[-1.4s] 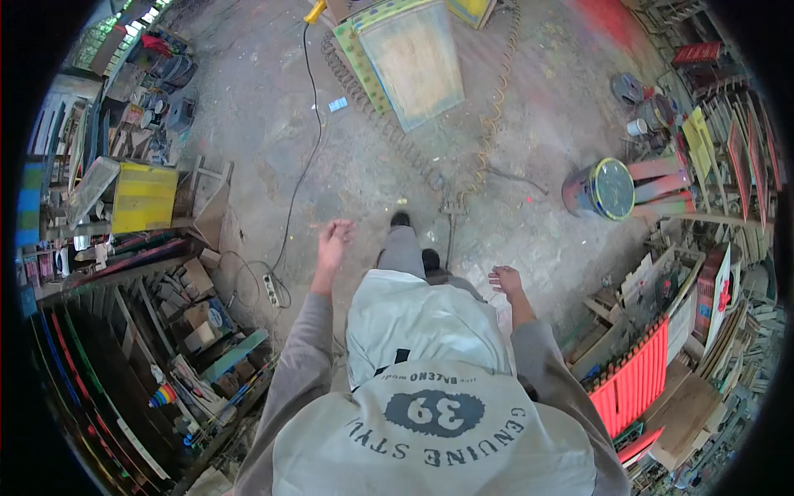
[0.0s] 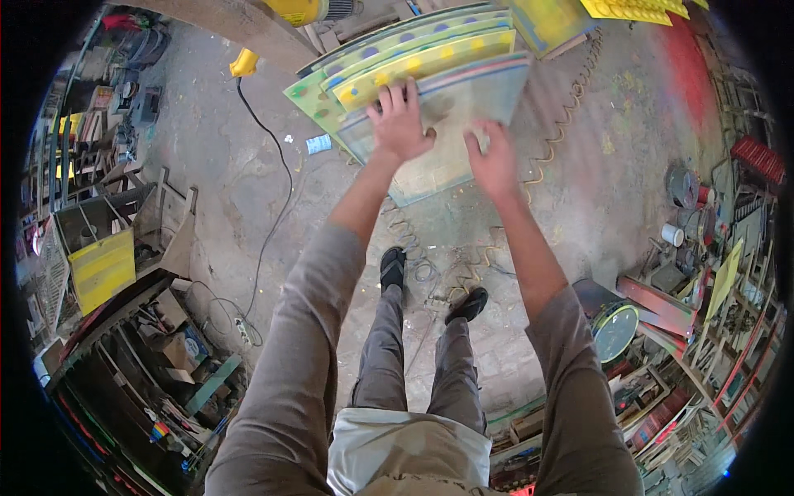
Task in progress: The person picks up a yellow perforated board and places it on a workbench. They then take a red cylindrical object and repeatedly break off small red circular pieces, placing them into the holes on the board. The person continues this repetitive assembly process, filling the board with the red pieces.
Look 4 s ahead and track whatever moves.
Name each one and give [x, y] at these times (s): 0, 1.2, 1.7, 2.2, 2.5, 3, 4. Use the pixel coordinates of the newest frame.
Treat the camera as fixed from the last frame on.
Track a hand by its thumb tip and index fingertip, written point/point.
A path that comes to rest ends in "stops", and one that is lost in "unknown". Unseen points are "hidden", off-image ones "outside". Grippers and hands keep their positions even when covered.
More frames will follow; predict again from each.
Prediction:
yellow polka-dot board: [422, 66] [422, 66] [408, 113] [435, 120] [478, 121] [729, 180] [617, 451]
bunch of grey boards with coloured edges: [440, 134] [460, 172] [461, 174] [449, 146] [464, 159] [492, 148] [567, 191]
left hand: [430, 131]/[409, 78] [441, 204]/[453, 170] [442, 205]/[457, 171] [428, 171]/[439, 134] [439, 188]/[442, 141] [438, 164]/[445, 120] [542, 322]/[531, 312]
right hand: [467, 134]/[474, 124] [427, 110]/[417, 79] [420, 94]/[415, 58] [441, 123]/[440, 104] [495, 120]/[498, 110] unknown

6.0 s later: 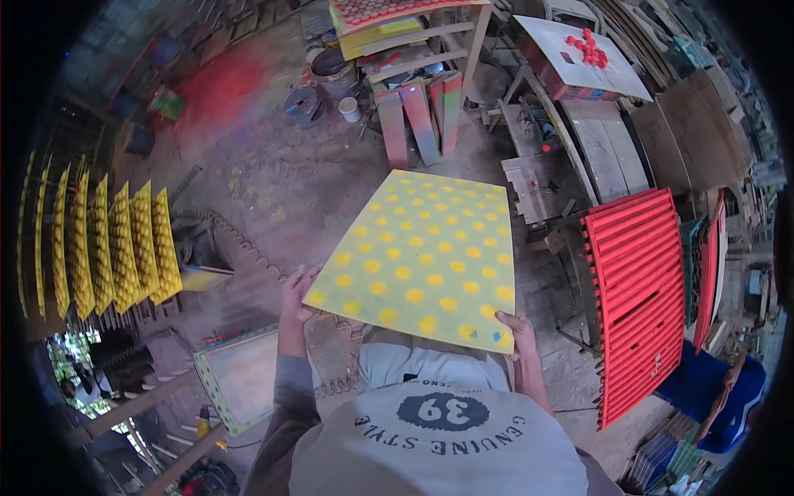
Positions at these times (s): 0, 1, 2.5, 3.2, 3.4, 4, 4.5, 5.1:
yellow polka-dot board: [422, 258] [235, 371] hidden hidden hidden outside stops
yellow board covered with red-edged discs: [397, 10] [397, 10] [397, 10] [372, 1] [377, 3] [346, 10] [346, 0] outside
left hand: [300, 265]/[328, 265] [229, 405]/[225, 397] [229, 170]/[237, 170] outside outside outside outside outside
right hand: [498, 316]/[492, 302] [319, 284]/[322, 288] [379, 66]/[371, 72] [387, 10]/[390, 15] [397, 12]/[399, 18] [368, 36]/[370, 51] [349, 37]/[349, 51] [363, 16]/[365, 29]

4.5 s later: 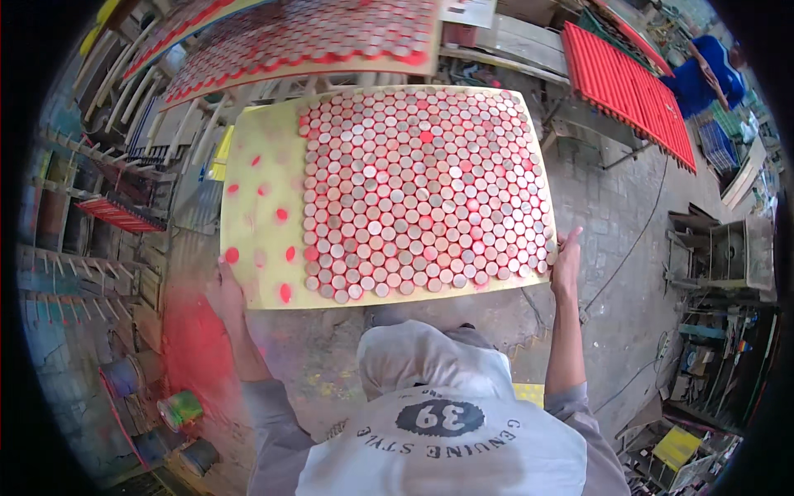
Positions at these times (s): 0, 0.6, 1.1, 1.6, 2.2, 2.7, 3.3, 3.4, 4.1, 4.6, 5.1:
yellow board covered with red-edged discs: [388, 195] [373, 186] [359, 189] [364, 191] [359, 183] [358, 190] [354, 185] [357, 188] [382, 179] stops
left hand: [220, 256]/[227, 266] [203, 226]/[219, 234] [176, 222]/[198, 222] [186, 191]/[200, 199] [181, 210]/[192, 216] [177, 213]/[188, 219] [170, 170]/[181, 175] [175, 173]/[186, 178] [119, 169]/[128, 179] [174, 108]/[175, 115] [287, 92]/[292, 89]
right hand: [576, 228]/[540, 236] [565, 196]/[523, 202] [556, 202]/[514, 205] [555, 195]/[515, 203] [557, 199]/[515, 218] [532, 191]/[505, 220] [519, 130]/[489, 171] [508, 134]/[481, 177] outside/[290, 9] [145, 187]/[148, 191] [234, 167]/[239, 178]

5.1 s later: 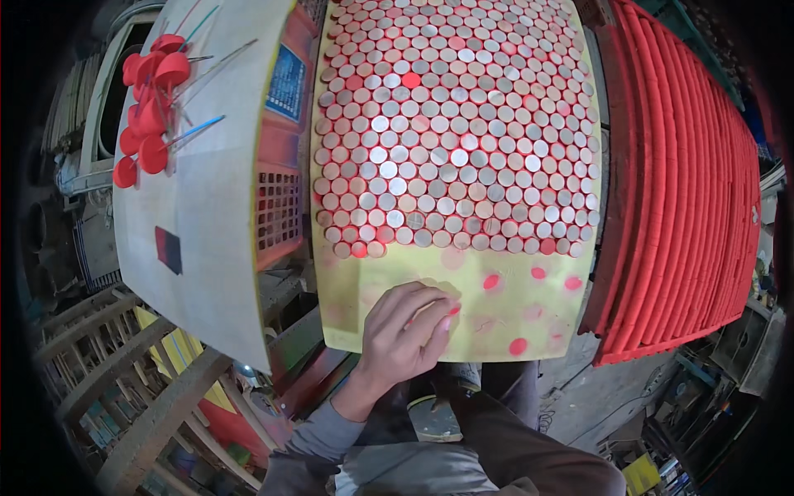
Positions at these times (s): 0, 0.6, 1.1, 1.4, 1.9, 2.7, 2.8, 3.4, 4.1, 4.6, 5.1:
left hand: [442, 319]/[440, 309] [478, 405]/[484, 399] [480, 375]/[484, 371] [500, 390]/[504, 384] [518, 466]/[523, 464] [503, 474]/[507, 472] [503, 473]/[507, 471] [491, 464]/[495, 463] [478, 466]/[482, 465] [492, 476]/[497, 475] [499, 471]/[504, 469]
right hand: [428, 367]/[438, 358] [458, 399]/[465, 383] [467, 362]/[474, 346] [467, 354]/[473, 336] [555, 479]/[555, 467] [613, 429]/[621, 419] [613, 429]/[620, 419] [608, 420]/[621, 420] [603, 419]/[608, 417] [606, 424]/[613, 420] [611, 423]/[616, 418]

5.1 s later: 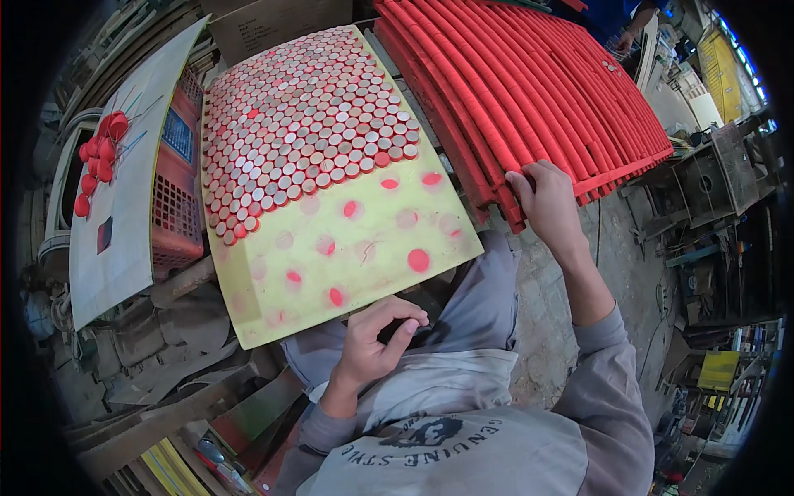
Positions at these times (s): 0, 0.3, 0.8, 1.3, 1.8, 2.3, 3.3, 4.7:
red stick of stacked discs: hidden [502, 155] [518, 163] [522, 174] [322, 276] [266, 281] [271, 272] [258, 277]
left hand: [412, 320]/[420, 316] [435, 305]/[441, 300] [497, 187]/[497, 169] [487, 182]/[475, 144] [298, 263]/[296, 236] [265, 286]/[262, 265] [281, 272]/[281, 259] [275, 282]/[265, 256]
right hand: [512, 174]/[524, 177] [516, 175]/[527, 180] [529, 177]/[537, 188] [533, 178]/[527, 186] [336, 273]/[344, 278] [274, 275]/[286, 275] [268, 246]/[290, 258] [274, 258]/[268, 251]

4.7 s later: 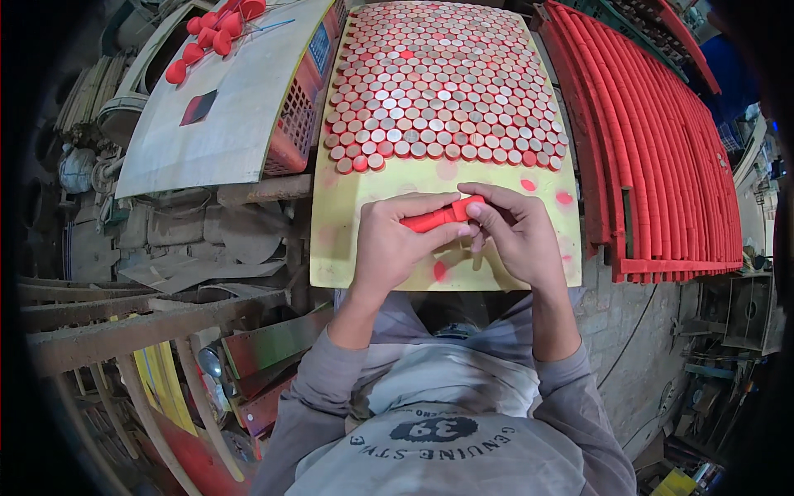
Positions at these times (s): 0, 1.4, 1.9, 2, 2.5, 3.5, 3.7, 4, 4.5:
red stick of stacked discs: [444, 216] [452, 220] [422, 211] [424, 207] [432, 211] [433, 224] stops
small red disc: hidden hidden [466, 197] [462, 196] [457, 194] [439, 195] [430, 195] [422, 203] [350, 212]
short red cylindrical piece: hidden hidden [479, 198] [475, 195] [470, 192] [454, 193] [454, 192] [439, 202] [398, 199]
left hand: [457, 228]/[453, 195] [427, 211]/[436, 211] [423, 217]/[431, 182] [427, 216]/[431, 180] [451, 224]/[440, 186] [438, 207]/[436, 180] [432, 209]/[433, 184] [421, 217]/[420, 190] [358, 228]/[350, 197]
right hand: [474, 203]/[459, 192] [455, 228]/[449, 207] [461, 211]/[462, 185] [464, 204]/[468, 182] [467, 205]/[467, 181] [454, 204]/[451, 188] [451, 205]/[445, 192] [439, 213]/[434, 189] [392, 211]/[389, 194]

